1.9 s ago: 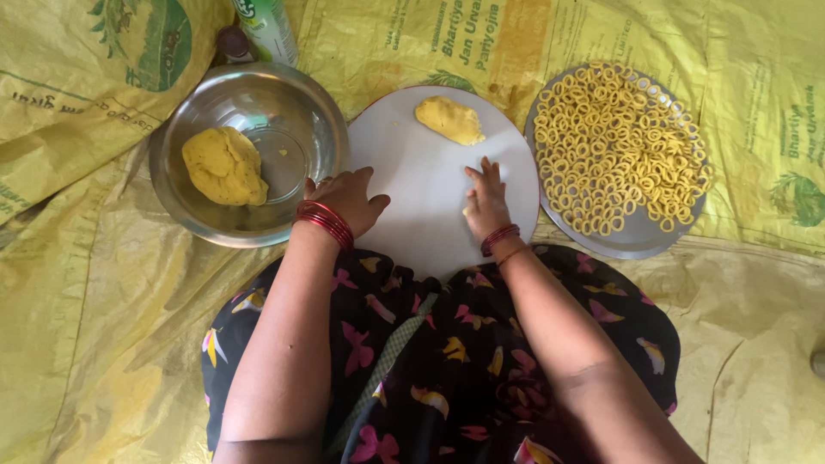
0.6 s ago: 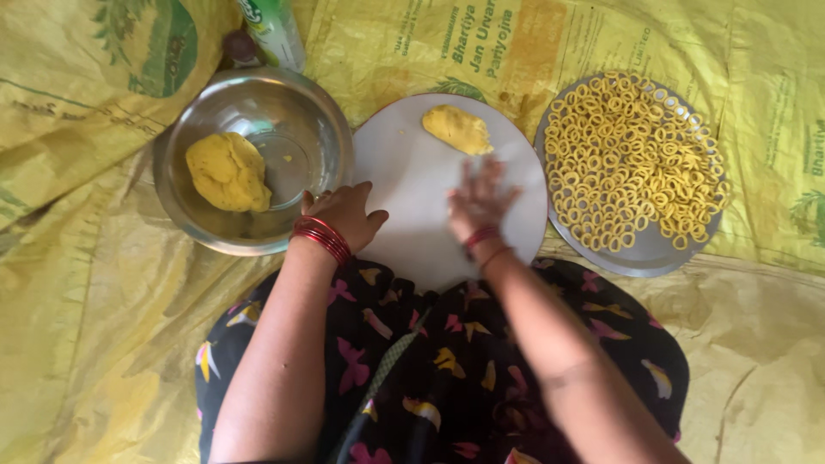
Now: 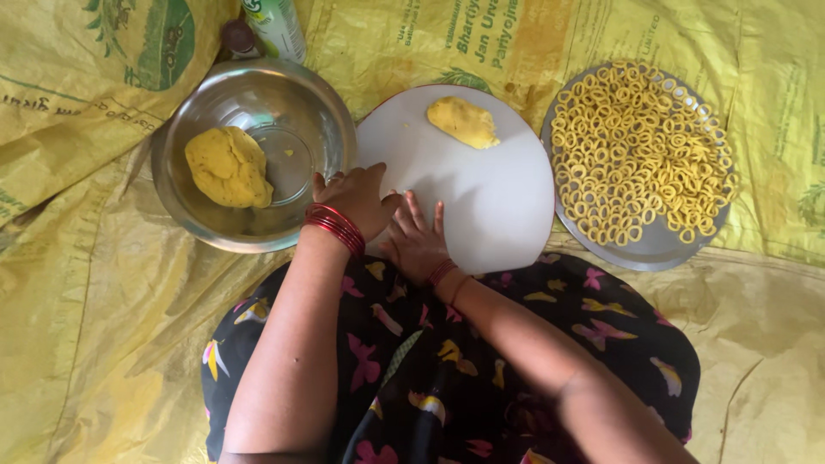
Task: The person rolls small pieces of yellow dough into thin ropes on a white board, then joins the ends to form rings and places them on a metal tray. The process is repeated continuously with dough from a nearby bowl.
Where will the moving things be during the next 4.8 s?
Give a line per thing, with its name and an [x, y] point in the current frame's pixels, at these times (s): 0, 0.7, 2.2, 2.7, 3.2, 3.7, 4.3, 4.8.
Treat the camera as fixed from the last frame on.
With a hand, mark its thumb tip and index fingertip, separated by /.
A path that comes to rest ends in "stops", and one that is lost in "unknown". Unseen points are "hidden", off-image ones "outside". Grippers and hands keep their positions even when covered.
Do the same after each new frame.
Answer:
thin yellow dough rope: hidden hidden hidden [480, 184] [496, 179] [493, 178] [489, 177] [485, 176]
right hand: [390, 238]/[397, 206] [395, 238]/[401, 205] [430, 192]/[446, 148] [469, 175]/[490, 136] [497, 160]/[528, 131] [421, 220]/[440, 179] [470, 168]/[502, 139] [454, 175]/[490, 142]

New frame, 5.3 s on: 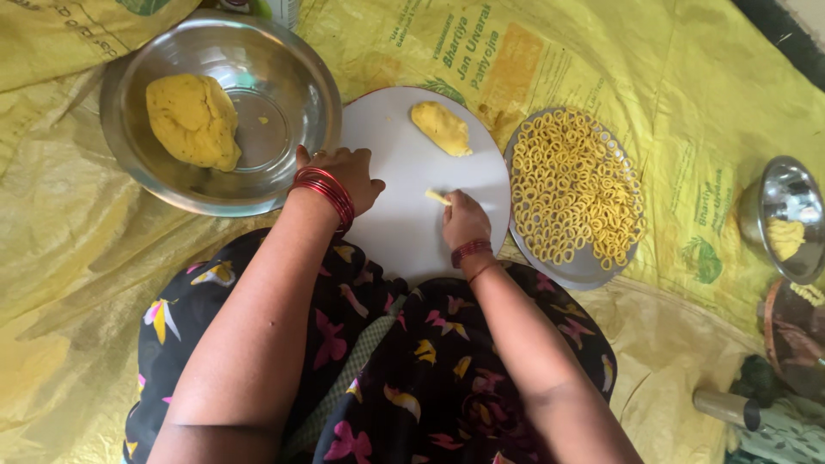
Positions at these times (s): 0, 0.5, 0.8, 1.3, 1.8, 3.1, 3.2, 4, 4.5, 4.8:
thin yellow dough rope: [441, 198] [430, 218] [389, 222] [427, 203] [426, 224] [426, 224] [438, 221] [443, 224] [442, 214] [441, 207]
short yellow dough strip: hidden hidden hidden hidden hidden [368, 179] [369, 174] [367, 165] stops
left hand: [380, 184]/[359, 165] [380, 186]/[360, 165] [378, 186]/[357, 168] [380, 186]/[360, 161] [376, 189]/[355, 168] [395, 129]/[391, 138] [391, 126]/[390, 132] [388, 121]/[385, 118] stops
right hand: [440, 193]/[445, 181] [474, 169]/[500, 156] [387, 229]/[412, 196] [441, 176]/[471, 153] [422, 218]/[431, 212] [487, 172]/[499, 172] [462, 178]/[495, 174] [445, 201]/[466, 172] [428, 195]/[443, 164] [439, 192]/[462, 165]

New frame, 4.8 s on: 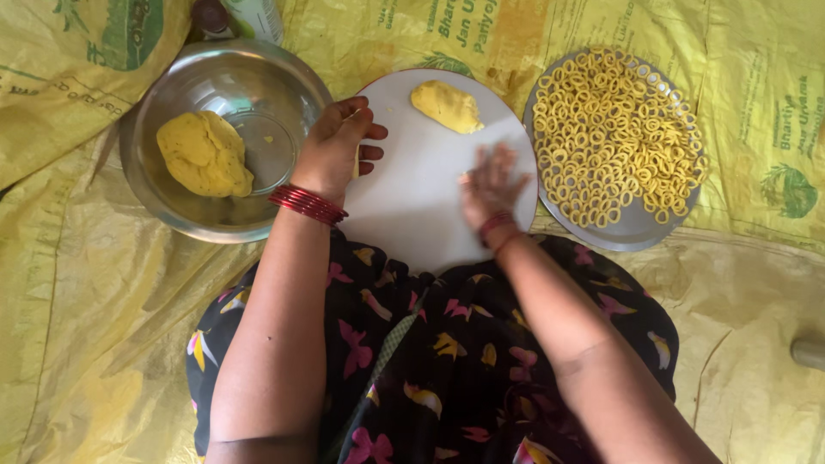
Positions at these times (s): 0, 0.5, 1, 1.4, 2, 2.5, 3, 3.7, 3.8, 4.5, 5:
thin yellow dough rope: [467, 187] [464, 175] [477, 180] [488, 184] [475, 175] [464, 168] [474, 176] [463, 171] [462, 170] [451, 164] [489, 190]
short yellow dough strip: [357, 160] [350, 162] [350, 117] [348, 116] [347, 163] stops
right hand: [458, 172]/[480, 138] [465, 158]/[490, 130] [376, 207]/[393, 167] [498, 157]/[527, 131] [389, 208]/[402, 166] [449, 176]/[466, 137] [472, 159]/[497, 130] [387, 220]/[389, 178] [404, 204]/[411, 163] [430, 187]/[441, 145] [487, 166]/[505, 133]

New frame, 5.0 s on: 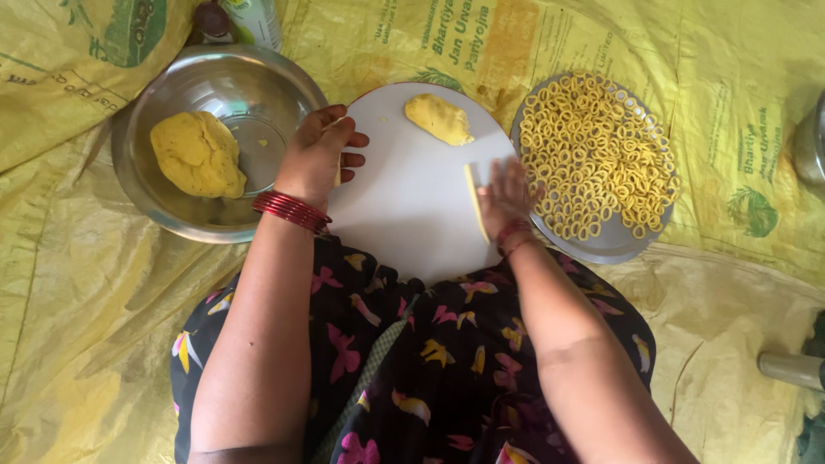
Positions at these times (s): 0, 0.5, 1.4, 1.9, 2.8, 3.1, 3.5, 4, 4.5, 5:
thin yellow dough rope: [477, 204] [477, 184] hidden hidden [427, 193] [427, 194] [416, 180] [442, 221] [439, 202] [444, 238]
short yellow dough strip: [339, 170] [343, 171] [342, 173] [339, 124] [341, 124] [341, 125] [342, 122] [335, 117] [342, 114] [349, 118]
left hand: [345, 122]/[345, 111] [352, 119]/[350, 110] [352, 122]/[350, 113] [353, 122]/[350, 112] [352, 123]/[349, 114] [352, 124]/[349, 115] [356, 121]/[352, 111] [349, 116]/[347, 108] [357, 112]/[355, 103] [362, 115]/[358, 106]
right hand: [475, 180]/[493, 149] [462, 183]/[487, 149] [397, 213]/[421, 163] [448, 177]/[481, 145] [427, 229]/[442, 219] [426, 229]/[450, 224] [424, 188]/[432, 183] [474, 189]/[494, 164] [399, 174]/[420, 133] [406, 259]/[406, 213]

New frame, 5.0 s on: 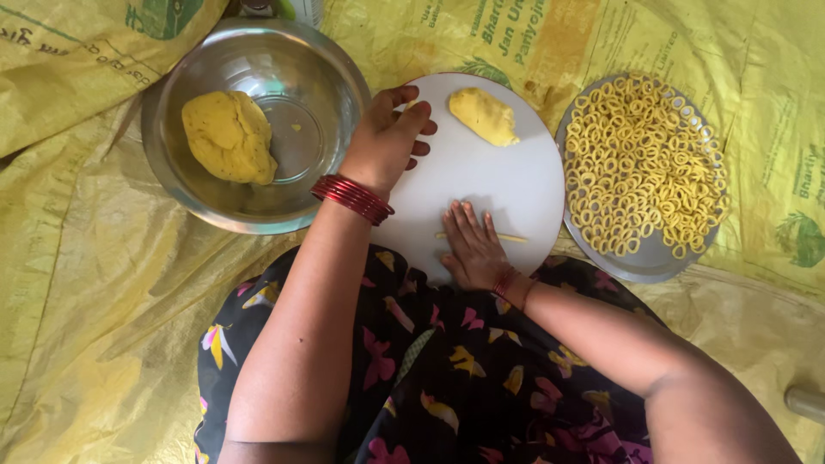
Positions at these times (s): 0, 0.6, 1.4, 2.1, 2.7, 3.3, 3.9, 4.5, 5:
thin yellow dough rope: [481, 236] [487, 211] [485, 211] [452, 186] [476, 232] [468, 217] [458, 229] [473, 222] [475, 220]
right hand: [440, 254]/[444, 208] [423, 212]/[423, 165] [402, 197]/[409, 152] [400, 132]/[400, 71] [406, 239]/[410, 194] [447, 196]/[460, 154] [458, 217]/[466, 172] [487, 184]/[524, 158] [492, 193]/[520, 167]

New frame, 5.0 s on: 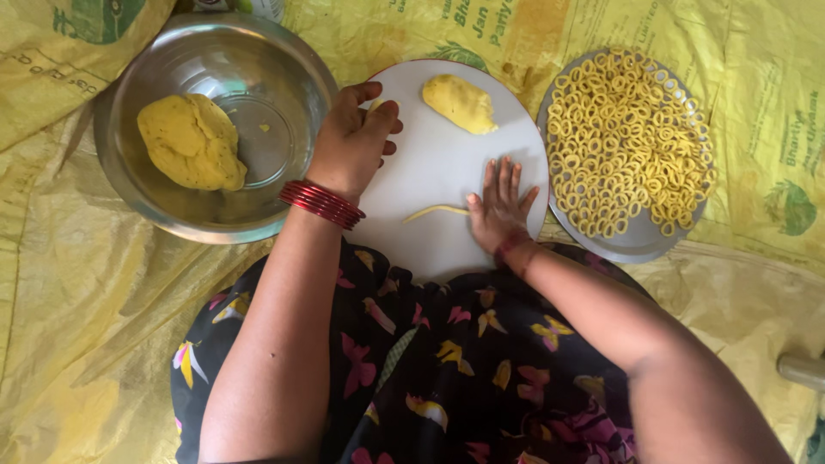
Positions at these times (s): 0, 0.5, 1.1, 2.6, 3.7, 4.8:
thin yellow dough rope: [456, 210] [459, 209] [453, 196] [454, 172] [460, 192] [460, 185]
right hand: [471, 182]/[500, 153] [459, 246]/[475, 217] [443, 231]/[463, 193] [474, 189]/[503, 154] [474, 231]/[499, 196] [460, 216]/[484, 177]

